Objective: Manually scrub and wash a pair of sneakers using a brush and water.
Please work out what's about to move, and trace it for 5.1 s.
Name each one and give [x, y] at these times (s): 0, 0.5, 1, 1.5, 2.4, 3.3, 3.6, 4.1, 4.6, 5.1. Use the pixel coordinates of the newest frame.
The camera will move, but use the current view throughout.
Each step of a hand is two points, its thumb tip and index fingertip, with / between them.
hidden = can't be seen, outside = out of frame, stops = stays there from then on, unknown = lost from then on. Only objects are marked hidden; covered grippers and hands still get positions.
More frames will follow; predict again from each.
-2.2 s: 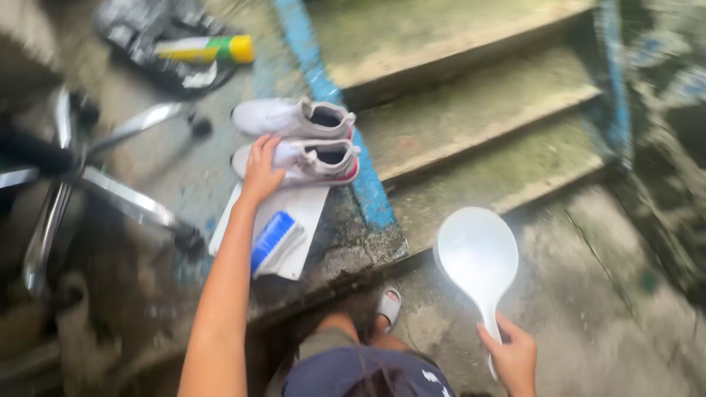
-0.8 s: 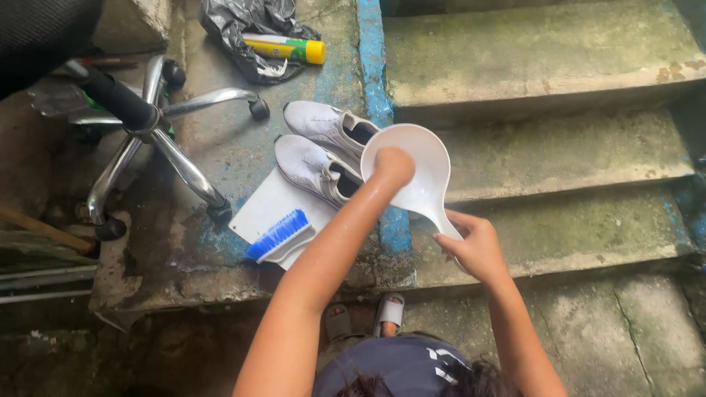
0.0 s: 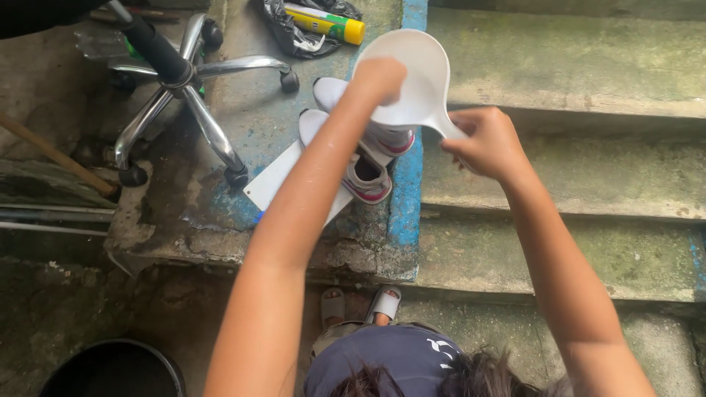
white plastic water dipper: [413, 82] [400, 56] [389, 55] [371, 51] [471, 71] [488, 3] [468, 12] [419, 54] [416, 66] [487, 179]
gray sneaker with pink stripe: [355, 165] [355, 165] [355, 165] [355, 165] [362, 141] [386, 116] [378, 140] [384, 153] stops
white scrub brush with blue bristles: [260, 219] [260, 219] [260, 219] [260, 219] [260, 219] [260, 219] [260, 219] [260, 219] [330, 205] [343, 210]
left hand: [388, 88]/[391, 86] [367, 90]/[369, 88] [355, 140]/[349, 129] [338, 120]/[337, 110] [422, 188]/[403, 186] [397, 93]/[394, 80] [391, 154]/[397, 142] [397, 207]/[391, 188] [347, 228]/[344, 214] [350, 233]/[349, 231]
right hand: [445, 144]/[440, 123] [424, 117]/[424, 87] [425, 113]/[419, 84] [424, 116]/[415, 85] [521, 148]/[520, 116] [521, 79]/[514, 38] [508, 80]/[501, 44] [460, 116]/[454, 83] [472, 125]/[466, 99] [536, 246]/[536, 223]

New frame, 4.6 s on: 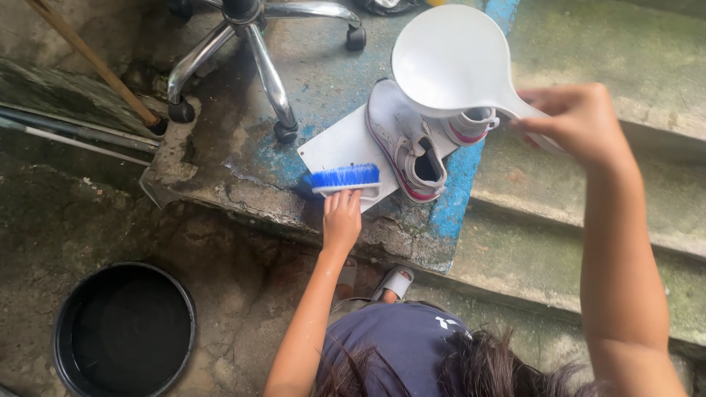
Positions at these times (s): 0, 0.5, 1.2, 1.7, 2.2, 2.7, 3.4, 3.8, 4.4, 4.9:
white plastic water dipper: [456, 64] [515, 197] [448, 207] [401, 198] stops
gray sneaker with pink stripe: [404, 140] [404, 140] [404, 140] [404, 140] [396, 140] [366, 156] [351, 169] [350, 171] [345, 169] [349, 174]
white scrub brush with blue bristles: [345, 181] [357, 188] [398, 176] [489, 185] [466, 197] [432, 175] [379, 142] [373, 144] [378, 149] [373, 180]
left hand: [360, 206]/[360, 191] [361, 212]/[360, 210] [403, 203]/[398, 184] [448, 218]/[463, 203] [401, 201]/[411, 191] [357, 193]/[332, 198] [371, 206]/[352, 183] [364, 206]/[351, 186] [366, 200]/[352, 181] [340, 175]/[346, 171]
right hand: [517, 127]/[518, 95] [553, 267]/[560, 243] [433, 259]/[449, 240] [472, 192]/[450, 184] [470, 198]/[465, 204] [410, 195]/[413, 195] [382, 161]/[387, 140] [380, 166]/[392, 146] [391, 175]/[401, 153] [384, 207]/[393, 182]

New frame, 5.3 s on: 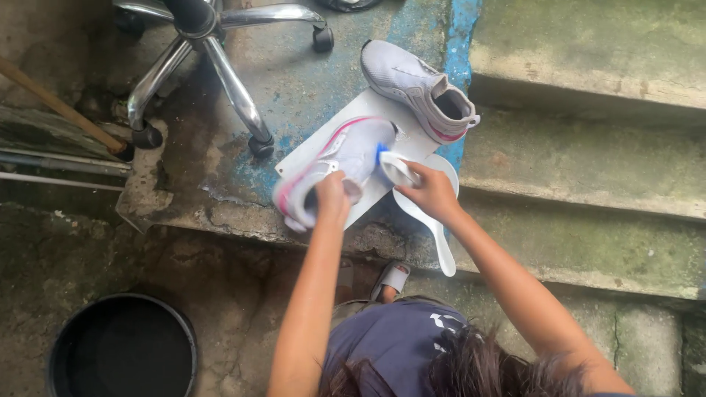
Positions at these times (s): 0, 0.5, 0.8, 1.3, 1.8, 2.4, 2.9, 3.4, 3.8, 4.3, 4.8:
gray sneaker with pink stripe: [336, 165] [339, 167] [338, 168] [336, 168] [338, 167] [338, 168] [341, 162] [336, 159] [332, 157] [329, 155] [330, 150]
white scrub brush with blue bristles: [396, 168] [408, 148] [398, 152] [406, 175] [406, 144] [409, 161] [369, 158] [380, 140] [372, 162] [381, 142] [339, 188]
left hand: [344, 172]/[342, 170] [352, 195]/[347, 195] [353, 197]/[350, 197] [352, 195]/[348, 194] [356, 195]/[354, 195] [353, 193]/[351, 193] [357, 190]/[352, 191] [350, 190]/[346, 188] [333, 179]/[342, 157] [295, 139]/[329, 128] [290, 139]/[325, 132]
right hand: [398, 190]/[404, 162] [406, 167]/[413, 152] [396, 169]/[408, 145] [404, 193]/[408, 169] [403, 165]/[416, 137] [405, 182]/[417, 156] [373, 183]/[382, 164] [384, 166]/[392, 157] [382, 181]/[391, 158] [372, 165]/[384, 154] [350, 200]/[361, 177]

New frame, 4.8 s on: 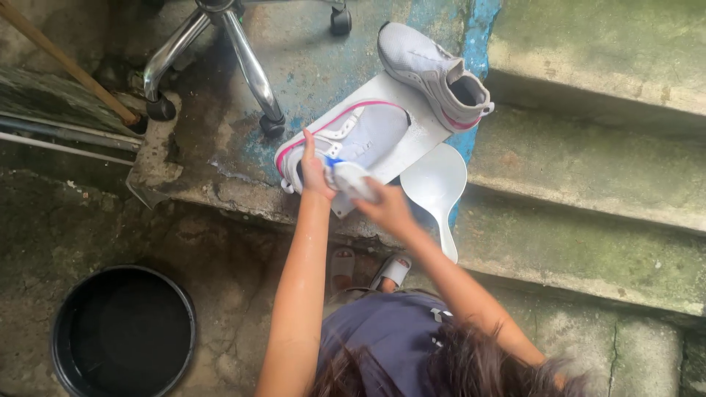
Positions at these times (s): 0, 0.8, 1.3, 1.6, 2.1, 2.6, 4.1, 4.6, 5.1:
gray sneaker with pink stripe: [344, 141] [349, 139] [349, 138] [351, 143] [350, 146] [353, 159] [375, 145] [386, 153] [379, 155]
white scrub brush with blue bristles: [351, 180] [397, 145] [404, 140] [399, 133] [365, 177] [456, 183] [390, 157] [349, 188] [435, 145]
left hand: [305, 128]/[340, 124] [301, 119]/[343, 115] [304, 118]/[339, 115] [319, 132]/[341, 125] [324, 141]/[347, 133] [358, 170]/[365, 161] [336, 165]/[367, 155] [356, 175]/[383, 168] [341, 176]/[374, 163]
right hand: [361, 193]/[373, 170] [386, 167]/[403, 142] [400, 164]/[410, 162] [392, 155]/[402, 156] [371, 191]/[377, 184] [453, 198]/[460, 193] [406, 165]/[419, 157] [363, 191]/[368, 169] [435, 157]/[440, 136]

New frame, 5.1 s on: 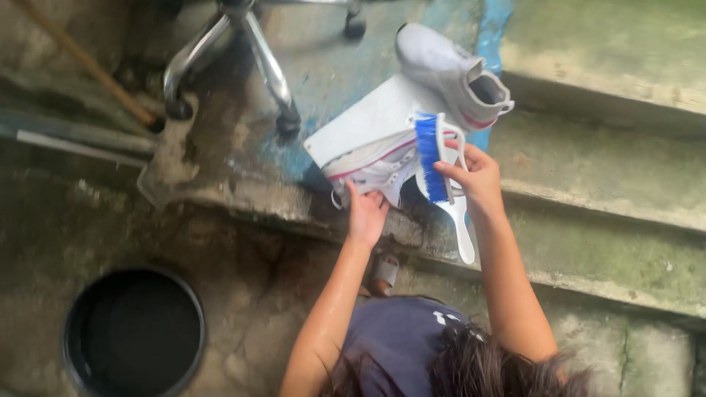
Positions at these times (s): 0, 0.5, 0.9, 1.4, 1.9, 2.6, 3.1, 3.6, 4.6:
gray sneaker with pink stripe: [381, 165] [381, 174] [385, 178] [390, 173] [387, 171] [389, 175] [392, 175] [385, 176] [395, 174]
white scrub brush with blue bristles: [436, 158] [430, 180] [416, 175] [372, 190] [374, 184] [388, 183] [363, 200] [381, 187] [357, 199]
left hand: [344, 186]/[376, 174] [358, 199]/[380, 214] [349, 204]/[338, 210] [349, 210]/[337, 211] [357, 218]/[342, 211] [356, 215]/[347, 215] [357, 216]/[346, 218] stops
right hand: [436, 169]/[441, 149] [425, 197]/[442, 170] [398, 207]/[416, 177] [376, 216]/[386, 179] [381, 196]/[406, 182] [378, 209]/[392, 185] [376, 228]/[386, 196] [393, 190]/[411, 171] [371, 219]/[374, 185]

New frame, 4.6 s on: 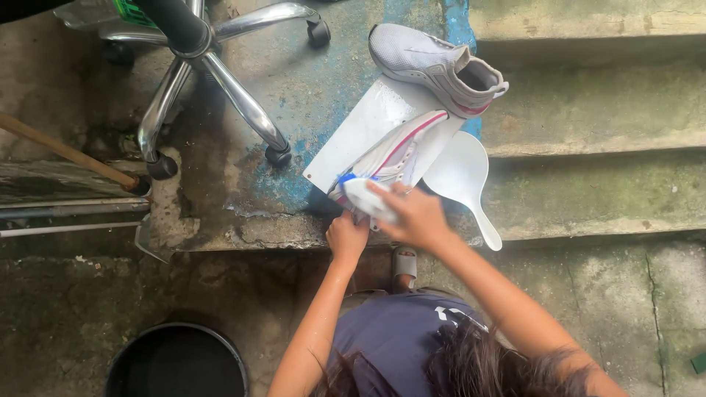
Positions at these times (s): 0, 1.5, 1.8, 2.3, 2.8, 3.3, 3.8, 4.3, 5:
gray sneaker with pink stripe: [395, 160] [371, 146] [370, 151] [376, 146] [368, 150] [375, 149] [375, 153] stops
white scrub brush with blue bristles: [367, 197] [381, 183] [393, 147] [369, 184] [388, 145] [382, 164] [389, 172] [388, 175] [395, 167]
left hand: [367, 215]/[354, 219] [359, 207]/[360, 220] [358, 208]/[360, 220] [356, 210]/[358, 219] [352, 206]/[355, 216] [354, 210]/[356, 218] [358, 212]/[359, 221] stops
right hand: [386, 214]/[382, 179] [394, 198]/[398, 172] [400, 164]/[411, 140] [383, 210]/[363, 169] [391, 169]/[396, 124] [395, 194]/[382, 144] [399, 202]/[402, 128] [398, 205]/[401, 133] [402, 195]/[416, 149]

